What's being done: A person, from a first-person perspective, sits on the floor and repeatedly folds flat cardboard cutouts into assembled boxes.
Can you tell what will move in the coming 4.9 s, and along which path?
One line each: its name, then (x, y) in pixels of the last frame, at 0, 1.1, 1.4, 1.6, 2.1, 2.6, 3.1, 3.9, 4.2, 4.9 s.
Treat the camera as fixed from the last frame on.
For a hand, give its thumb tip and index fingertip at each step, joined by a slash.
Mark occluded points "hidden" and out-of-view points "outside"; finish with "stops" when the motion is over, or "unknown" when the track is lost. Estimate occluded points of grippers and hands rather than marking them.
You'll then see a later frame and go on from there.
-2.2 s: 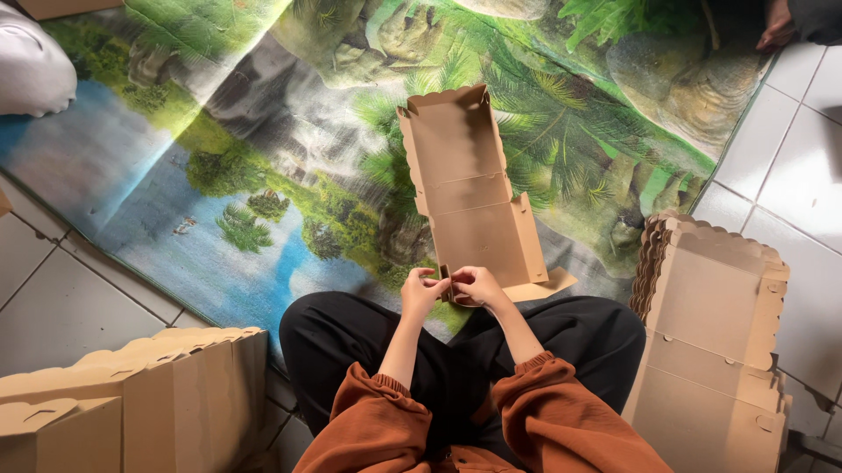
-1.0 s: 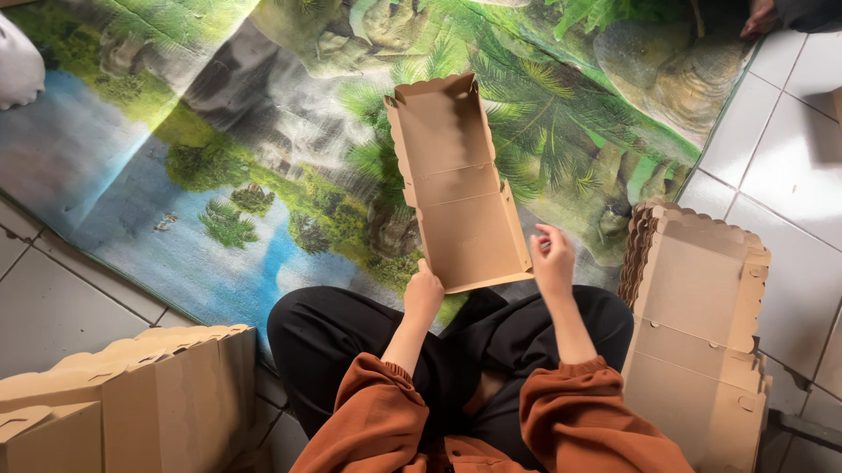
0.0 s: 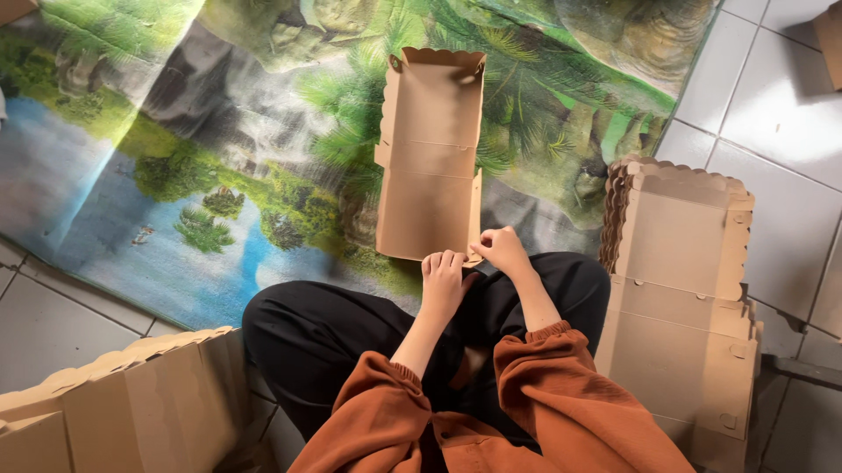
left hand: (475, 279)/(465, 264) (444, 250)/(442, 251) (441, 247)/(443, 250) (443, 247)/(445, 249) (451, 254)/(449, 250) (449, 254)/(446, 253) (452, 252)/(450, 253) (452, 246)/(451, 242) stops
right hand: (471, 248)/(479, 248) (468, 241)/(482, 232) (451, 244)/(469, 234) stops

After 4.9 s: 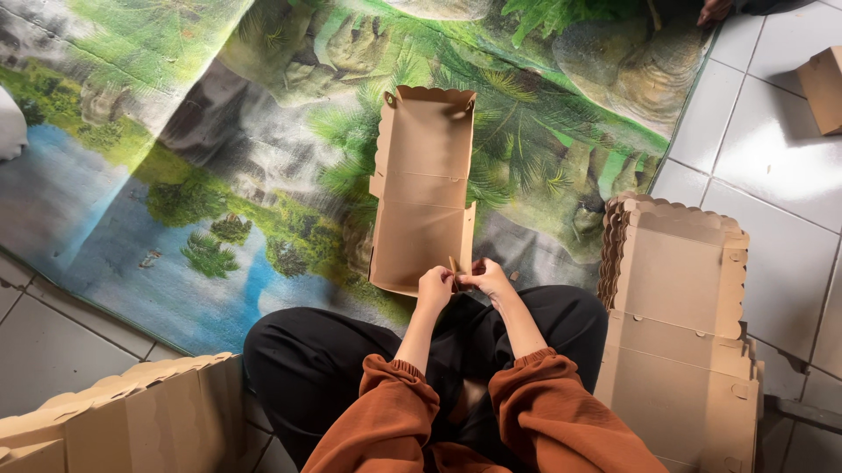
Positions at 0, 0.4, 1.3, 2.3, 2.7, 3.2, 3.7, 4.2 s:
left hand: (451, 277)/(453, 275) (456, 275)/(456, 274) (464, 273)/(461, 267) (465, 276)/(459, 272) (459, 273)/(459, 268) (464, 275)/(465, 272) (391, 255)/(373, 242) (384, 290)/(383, 288)
right hand: (454, 279)/(467, 267) (455, 275)/(470, 263) (461, 269)/(471, 262) (472, 272)/(479, 274) (470, 279)/(479, 281) (466, 274)/(474, 275) (470, 276)/(477, 281) (475, 280)/(479, 287)

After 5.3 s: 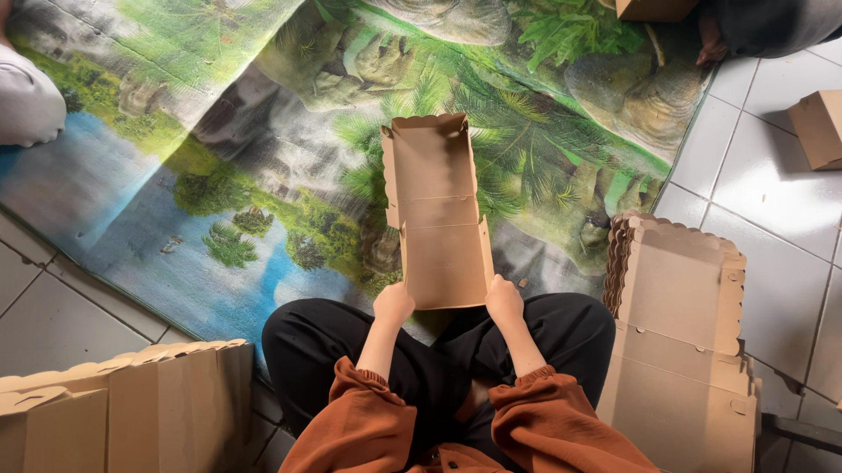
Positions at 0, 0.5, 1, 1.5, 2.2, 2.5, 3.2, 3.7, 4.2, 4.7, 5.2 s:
brown cardboard box with scalloped lid: (438, 213) (434, 213) (433, 209) (435, 212) (446, 218) (448, 226) (457, 233) (461, 244) (460, 253) (438, 220) (444, 230)
left hand: (406, 294)/(405, 295) (387, 254)/(382, 250) (406, 246)/(398, 237) (397, 252)/(399, 247) (395, 242)/(397, 245) (396, 241)/(398, 245) (401, 242)/(400, 243) (408, 241)/(398, 238) (408, 238)/(405, 230) (399, 243)/(398, 249) (397, 250)/(396, 257)
right hand: (492, 288)/(496, 290) (491, 264)/(485, 252) (392, 215)/(398, 208) (405, 216)/(404, 215) (409, 238)/(408, 225) (410, 242)/(407, 235) (412, 232)/(410, 232) (410, 246)/(411, 238) (449, 245)/(449, 238) (441, 180)/(436, 149) (475, 200)/(478, 216)

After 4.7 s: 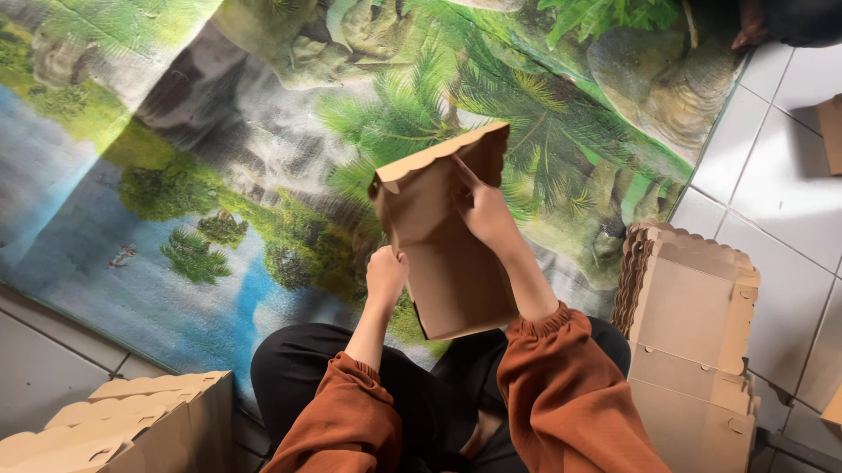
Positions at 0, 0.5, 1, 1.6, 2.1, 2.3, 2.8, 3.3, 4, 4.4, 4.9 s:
brown cardboard box with scalloped lid: (446, 236) (452, 247) (441, 241) (441, 240) (437, 238) (439, 241) (438, 243) (436, 244) (436, 247) (437, 252) (445, 255)
left hand: (399, 256)/(397, 260) (395, 260)/(393, 266) (463, 254)/(456, 251) (486, 245)/(479, 239) (483, 245)/(481, 236) (486, 246)/(484, 238) (488, 249)/(489, 237) (481, 238)/(463, 241) (476, 236)/(470, 234) (477, 236)/(474, 236) (482, 241)/(476, 234)
right hand: (456, 198)/(451, 160) (496, 226)/(498, 244) (500, 246)/(499, 250) (503, 235)/(509, 247) (498, 236)/(500, 246) (498, 235)/(501, 245) (494, 236)/(500, 248) (495, 235)/(501, 244) (491, 247)/(499, 239) (500, 242)/(504, 244) (502, 239)/(511, 239)

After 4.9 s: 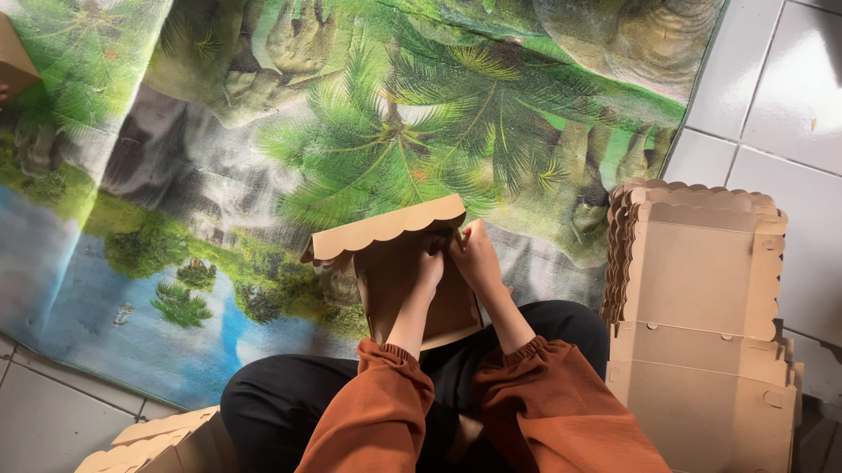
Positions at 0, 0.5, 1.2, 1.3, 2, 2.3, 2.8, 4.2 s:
brown cardboard box with scalloped lid: (401, 267) (411, 280) (419, 278) (423, 286) (419, 296) (415, 303) (403, 317) (423, 292)
left hand: (440, 243)/(438, 236) (375, 312)/(367, 305) (371, 337)/(367, 315) (371, 337)/(367, 314) (368, 336)/(365, 316) (363, 324)/(353, 311) (328, 329)/(335, 313) (362, 336)/(347, 295)
right hand: (455, 240)/(465, 238) (450, 248)/(460, 235) (452, 249)/(464, 265) (461, 241)/(463, 252) (453, 261)/(456, 237) (465, 284)/(467, 254) (481, 314)/(457, 304) (471, 248)/(475, 215)

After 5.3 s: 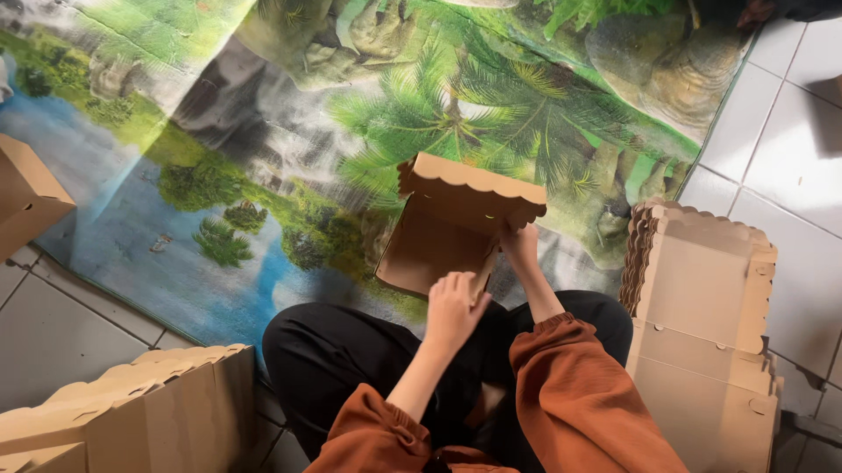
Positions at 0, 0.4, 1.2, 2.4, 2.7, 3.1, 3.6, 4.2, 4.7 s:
brown cardboard box with scalloped lid: (454, 226) (443, 238) (430, 254) (481, 277) (487, 286) (485, 283) (486, 283) (482, 281) (475, 283)
left hand: (490, 298)/(472, 276) (462, 302)/(465, 282) (358, 280)/(361, 266) (446, 305)/(444, 306) (466, 318)/(459, 312) (449, 318)/(450, 315) (455, 319)/(450, 327) (460, 326)/(456, 332) (456, 331)/(453, 335)
right hand: (506, 220)/(502, 230) (504, 227)/(510, 210) (486, 314)/(476, 300) (447, 324)/(456, 306) (469, 312)/(468, 315) (466, 318)/(468, 319) (466, 321)/(468, 330) stops

